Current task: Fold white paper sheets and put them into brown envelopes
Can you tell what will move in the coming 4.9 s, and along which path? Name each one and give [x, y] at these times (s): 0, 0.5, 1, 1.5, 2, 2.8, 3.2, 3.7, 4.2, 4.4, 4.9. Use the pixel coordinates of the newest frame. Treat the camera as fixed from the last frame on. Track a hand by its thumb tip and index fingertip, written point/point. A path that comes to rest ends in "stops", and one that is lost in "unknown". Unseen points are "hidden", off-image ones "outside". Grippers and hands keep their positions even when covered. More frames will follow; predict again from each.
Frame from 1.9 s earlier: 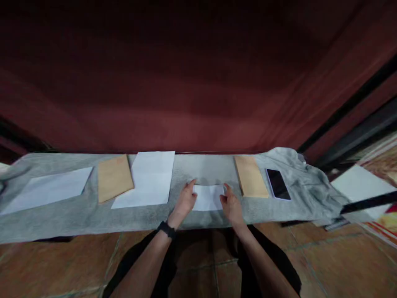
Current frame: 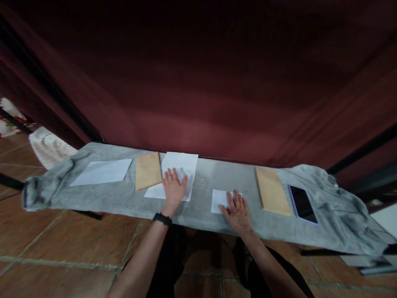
folded white paper sheet: [227, 203] [227, 203] [227, 203] [227, 203] [227, 203] [227, 203] [227, 203] [227, 203] [228, 201] [229, 201] [240, 190]
brown envelope: [148, 171] [149, 167] [139, 165] [217, 183] [220, 182] [221, 195] [219, 194] [216, 191] [196, 195] stops
left hand: [185, 179]/[174, 171] [155, 181]/[142, 181] [151, 176]/[144, 177] [230, 200]/[225, 198] [239, 212]/[236, 214] [226, 208]/[237, 185] [226, 206]/[234, 183] [223, 202]/[233, 181] [203, 207]/[209, 181] [203, 208]/[209, 181] [205, 206]/[208, 178]
right hand: [223, 207]/[229, 194] [222, 208]/[230, 194] [226, 201]/[229, 192] [235, 186]/[231, 187] [240, 189]/[237, 187] [240, 193]/[240, 190] [253, 188]/[247, 191] [252, 188]/[246, 190] [236, 204]/[242, 201] [240, 201]/[243, 201] [250, 194]/[249, 197]

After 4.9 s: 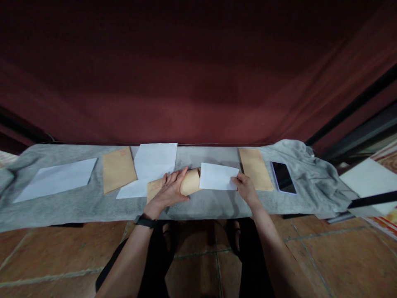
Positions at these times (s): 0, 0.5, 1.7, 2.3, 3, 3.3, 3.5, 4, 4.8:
brown envelope: [174, 186] [178, 186] [194, 187] [195, 188] [203, 175] [201, 170] [201, 170] [202, 177] [202, 178]
left hand: [186, 198]/[186, 168] [189, 198]/[189, 168] [203, 200]/[208, 174] [204, 199]/[209, 173] [202, 185]/[193, 164] [201, 183]/[199, 180] [205, 184]/[202, 181] [195, 184]/[192, 173] [209, 192]/[211, 183]

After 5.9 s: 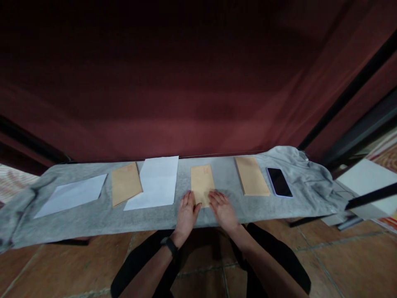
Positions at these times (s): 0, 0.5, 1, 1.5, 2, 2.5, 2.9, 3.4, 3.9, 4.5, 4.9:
brown envelope: [203, 186] [204, 182] [208, 184] [203, 185] [203, 186] [203, 189] [202, 186] [213, 171] [252, 172] stops
left hand: [199, 203]/[195, 193] [204, 194]/[199, 185] [208, 197]/[200, 184] [207, 185]/[205, 176] [213, 188]/[214, 178] [221, 225]/[220, 205] [221, 224]/[220, 205] [212, 200]/[213, 190] [190, 186]/[189, 178] [172, 192]/[168, 192] [163, 187]/[166, 190]
right hand: [211, 204]/[206, 197] [209, 204]/[205, 193] [216, 198]/[211, 202] [209, 213]/[209, 198] [220, 201]/[212, 197] [220, 197]/[219, 195] [218, 195]/[218, 193] [234, 183]/[234, 181] [267, 183]/[268, 179] [260, 183]/[261, 178] [244, 182]/[241, 178]

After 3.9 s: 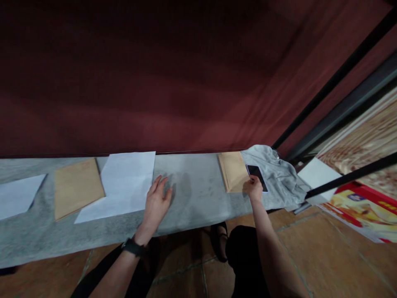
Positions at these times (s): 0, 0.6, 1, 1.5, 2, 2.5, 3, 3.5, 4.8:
white paper sheet: [123, 185] [124, 184] [126, 180] [146, 189] [189, 188] [188, 188] [189, 188] [188, 189] [187, 195]
left hand: [170, 188]/[168, 178] [147, 195]/[141, 196] [135, 190]/[138, 194] [171, 196]/[173, 196] [190, 199]/[185, 187] [191, 202]/[192, 187] [175, 199]/[168, 188] [168, 201]/[169, 188] [168, 212]/[171, 199]
right hand: [248, 182]/[248, 177] [242, 181]/[242, 176] [227, 181]/[224, 177] [203, 188]/[200, 186] [209, 192]/[205, 184] [189, 198]/[187, 187] [202, 197]/[205, 184] [203, 197]/[207, 185] [210, 205]/[203, 201]

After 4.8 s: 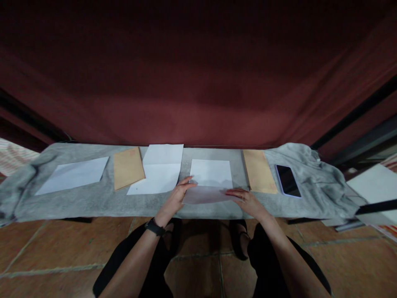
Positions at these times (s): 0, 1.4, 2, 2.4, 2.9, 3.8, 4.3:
white paper sheet: [210, 185] [211, 177] stops
left hand: [193, 198]/[196, 188] [195, 185]/[190, 171] [209, 185]/[212, 173] [208, 182]/[208, 172] [203, 179]/[197, 169] [210, 188]/[209, 176] [200, 183]/[194, 172]
right hand: [232, 199]/[225, 194] [231, 185]/[232, 180] [220, 177]/[219, 170] [211, 176]/[210, 171] [218, 179]/[223, 170] [211, 185]/[212, 176] [224, 185]/[229, 174]

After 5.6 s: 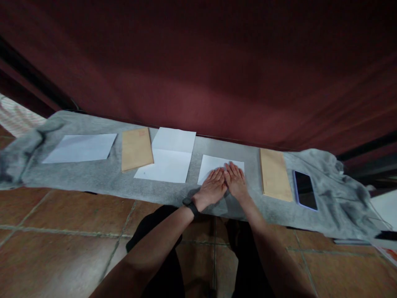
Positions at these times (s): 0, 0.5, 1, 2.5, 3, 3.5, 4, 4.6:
white paper sheet: [222, 173] [223, 174] [227, 163] [227, 185] [226, 185] [224, 185] [224, 182] [223, 181]
left hand: [225, 185]/[226, 173] [210, 171]/[206, 159] [211, 162]/[197, 147] [229, 188]/[229, 176] [224, 186]/[218, 171] [218, 175]/[220, 168] [207, 182]/[206, 182] [203, 192]/[207, 185]
right hand: [225, 174]/[225, 165] [240, 175]/[246, 170] [245, 168]/[243, 167] [228, 188]/[229, 176] [235, 186]/[240, 175] [237, 186]/[242, 176] [240, 194]/[231, 179] [238, 198]/[227, 190]

